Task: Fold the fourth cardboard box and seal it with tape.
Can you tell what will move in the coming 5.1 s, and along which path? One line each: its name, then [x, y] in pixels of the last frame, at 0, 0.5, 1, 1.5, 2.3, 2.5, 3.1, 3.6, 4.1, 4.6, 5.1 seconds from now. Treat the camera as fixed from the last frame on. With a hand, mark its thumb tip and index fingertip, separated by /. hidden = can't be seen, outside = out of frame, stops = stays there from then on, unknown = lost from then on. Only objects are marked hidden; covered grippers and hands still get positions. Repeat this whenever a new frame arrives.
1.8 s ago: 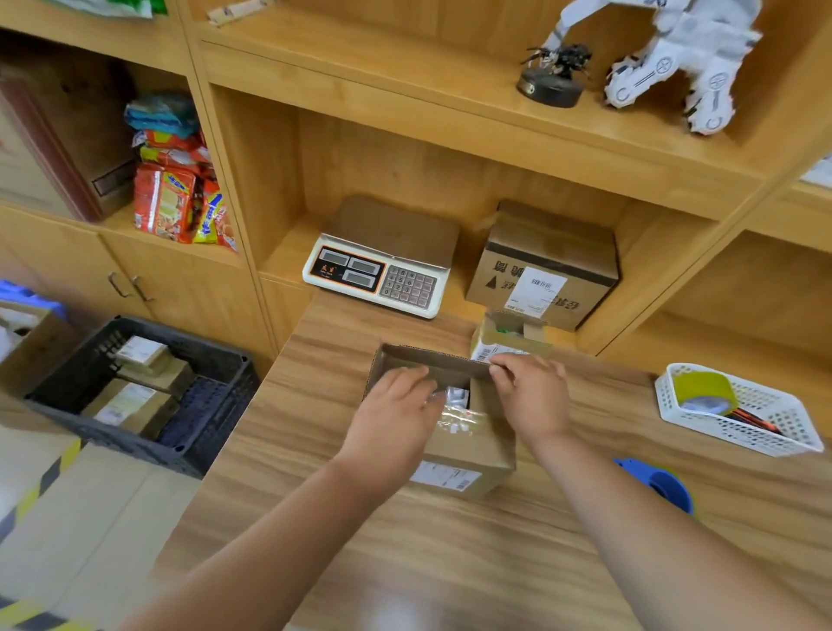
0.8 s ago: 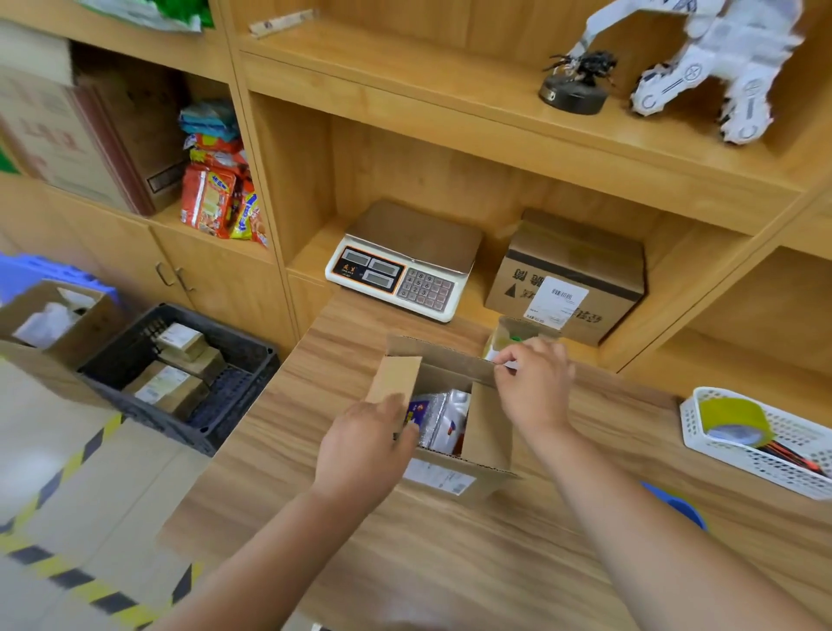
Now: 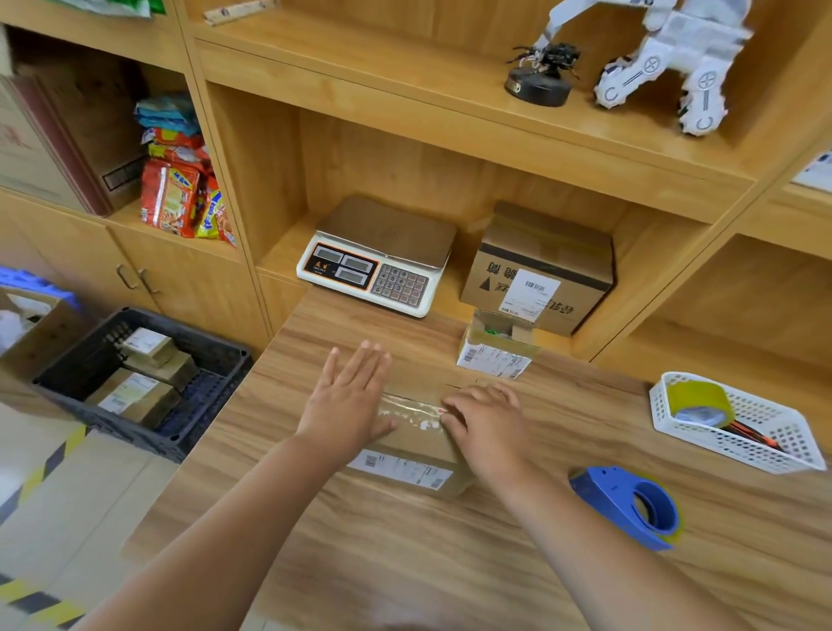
medium cardboard box with shipping labels: [410, 436] [408, 418] [405, 422] [406, 451] [421, 409] [417, 408] [408, 396] [390, 386] [386, 391] [387, 395] [371, 398]
left hand: [401, 410]/[386, 343] [401, 405]/[390, 352] [388, 396]/[380, 356] [395, 460]/[368, 403] [388, 412]/[394, 373] [396, 391]/[394, 351] [420, 415]/[391, 358] [388, 438]/[403, 414] [392, 435]/[383, 403] [378, 450]/[348, 403] [327, 420]/[329, 427]
right hand: [438, 417]/[440, 411] [424, 427]/[432, 416] [423, 429]/[437, 400] [439, 425]/[456, 399] [460, 407]/[477, 405] [454, 424]/[469, 400] [436, 432]/[452, 397] [405, 442]/[432, 391] [397, 463]/[413, 403] [424, 464]/[450, 413] [435, 448]/[432, 397]

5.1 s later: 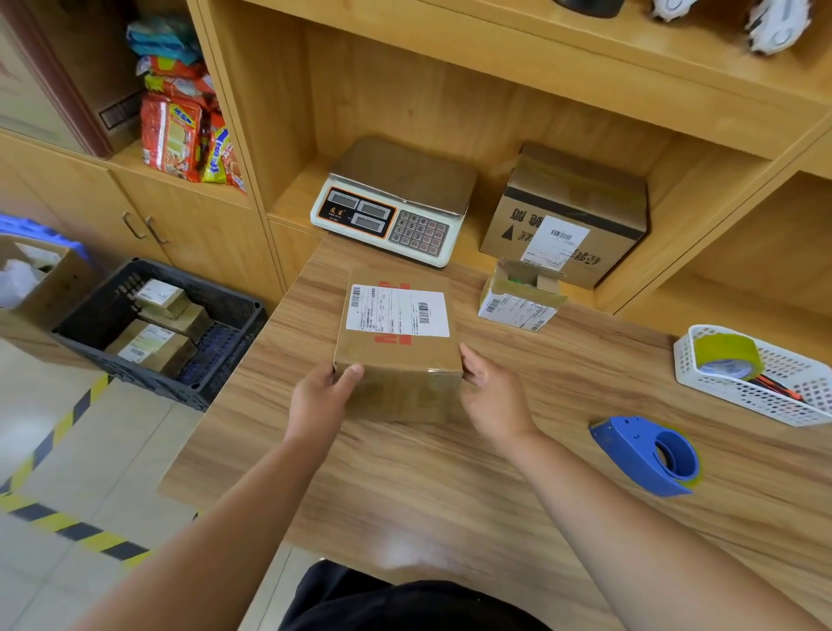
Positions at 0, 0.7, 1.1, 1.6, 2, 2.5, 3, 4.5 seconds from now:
medium cardboard box with shipping labels: [399, 345] [413, 342] [410, 325] [413, 334] [409, 396] [413, 381] [415, 389] [537, 408]
left hand: [356, 365]/[358, 372] [353, 311]/[356, 313] [368, 315]/[362, 291] [382, 350]/[374, 291] [381, 312]/[385, 333] [383, 345]/[376, 330] [396, 368]/[393, 369] [557, 415]/[560, 370]
right hand: [463, 395]/[460, 345] [486, 334]/[485, 288] [458, 338]/[471, 294] [443, 356]/[479, 298] [462, 329]/[477, 324] [454, 391]/[451, 363] [452, 398]/[473, 371] [570, 395]/[596, 354]

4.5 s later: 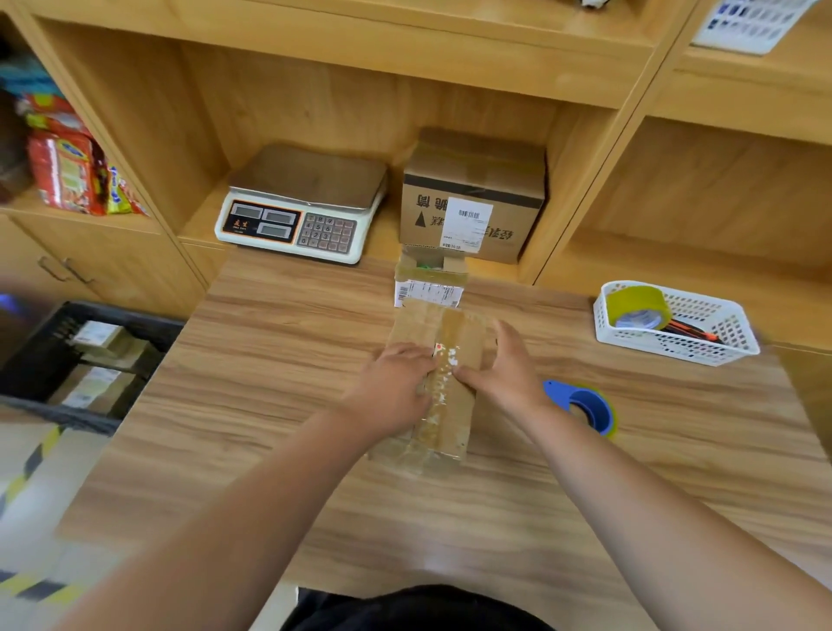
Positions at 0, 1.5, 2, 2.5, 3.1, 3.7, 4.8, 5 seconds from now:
medium cardboard box with shipping labels: [434, 386] [418, 397] [422, 398] [427, 405] stops
blue tape dispenser: [580, 407] [562, 403] [558, 404] [574, 372] [577, 363] [535, 366] [602, 360] [602, 357]
left hand: [435, 390]/[440, 345] [436, 429]/[463, 371] [501, 423]/[476, 371] [517, 375]/[511, 326] [551, 376]/[560, 328] [482, 323]/[489, 326] [481, 279]/[481, 297] [478, 276]/[476, 296]
right hand: [450, 368]/[478, 324] [554, 418]/[561, 419] [571, 424]/[574, 412] [600, 408]/[611, 391] [594, 403]/[609, 380] [560, 386]/[564, 361] [629, 395]/[629, 335] [628, 395]/[629, 336]

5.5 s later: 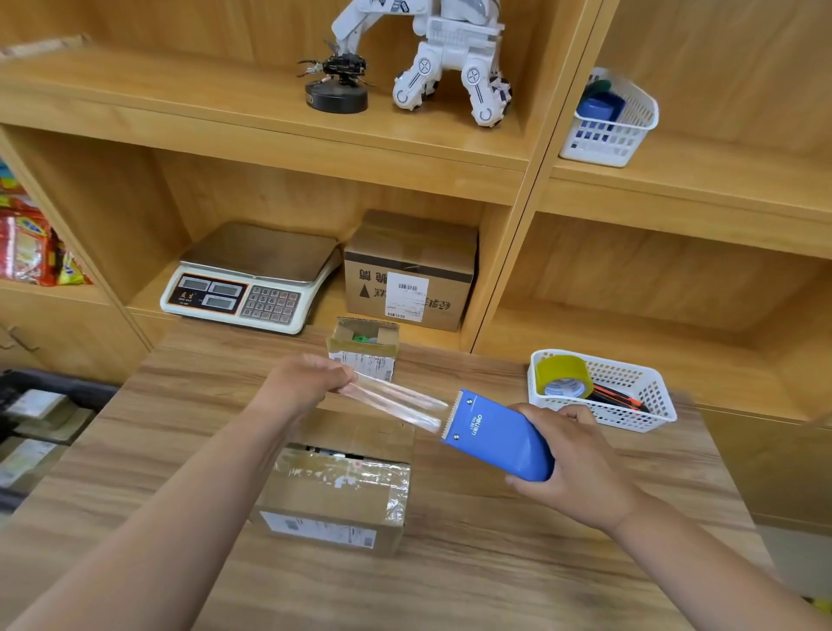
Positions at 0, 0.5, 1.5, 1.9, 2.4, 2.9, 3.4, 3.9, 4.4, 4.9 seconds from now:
blue tape dispenser: [498, 436] [488, 425] [511, 424] [521, 456] [539, 471] stops
strip of clear tape: [395, 401] [373, 372] hidden hidden [420, 375] [382, 407] [370, 425] [372, 431] [378, 429] [379, 433]
left hand: [353, 372]/[355, 384] [356, 356]/[362, 372] [423, 368]/[418, 374] [415, 350]/[414, 355] [392, 322]/[398, 326] [335, 380]/[341, 400] [324, 399]/[329, 414] [326, 419]/[326, 436] [334, 417]/[334, 426] [337, 419]/[321, 411]
right hand: [507, 481]/[504, 422] [484, 469]/[511, 420] [507, 460]/[528, 421] [530, 482]/[529, 447] [435, 408]/[441, 383] [434, 414]/[440, 430] [418, 428]/[433, 444] [422, 430]/[433, 452] [428, 428]/[446, 452] [429, 427]/[447, 451]

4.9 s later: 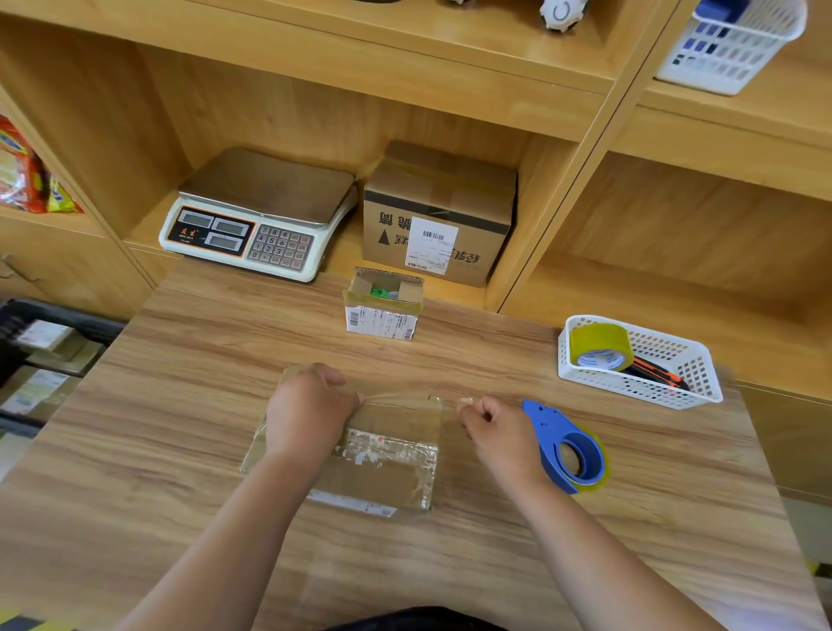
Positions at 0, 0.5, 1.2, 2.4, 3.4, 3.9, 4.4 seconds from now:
strip of clear tape: [406, 407] [405, 407] [403, 409] [405, 410] [413, 410] [404, 418] [374, 430]
left hand: [359, 389]/[340, 379] [345, 383]/[344, 396] [337, 380]/[336, 390] [347, 381]/[330, 383] [388, 431]/[386, 364] [374, 420]/[369, 359] [374, 422]/[369, 361]
right hand: [461, 403]/[481, 433] [459, 407]/[480, 433] [459, 407]/[475, 433] [458, 407]/[471, 435] [464, 404]/[465, 431] [452, 410]/[450, 441] [460, 420]/[464, 399]

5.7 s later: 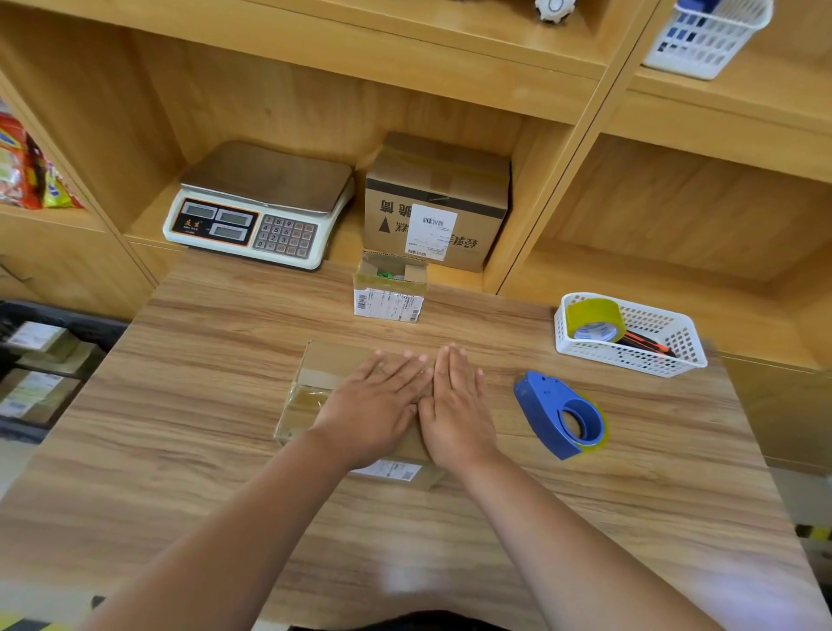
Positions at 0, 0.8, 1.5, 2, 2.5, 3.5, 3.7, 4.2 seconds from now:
medium cardboard box with shipping labels: [368, 416] [356, 416] [366, 414] [380, 411] [399, 409] [377, 408] [371, 410] [356, 416]
blue tape dispenser: [559, 414] [559, 414] [559, 414] [559, 414] [559, 406] [530, 359] [509, 324] [428, 355]
left hand: [416, 400]/[437, 354] [332, 362]/[325, 319] [373, 437]/[367, 343] [382, 395]/[366, 336] [360, 370]/[348, 331] [302, 381]/[313, 398] [293, 378]/[307, 400] [269, 362]/[286, 373]
right hand: [431, 387]/[449, 342] [389, 409]/[387, 364] [386, 465]/[436, 362] [390, 460]/[442, 361] [536, 445]/[550, 410] [554, 376]/[553, 352] [533, 334]/[518, 313] [442, 345]/[427, 348]

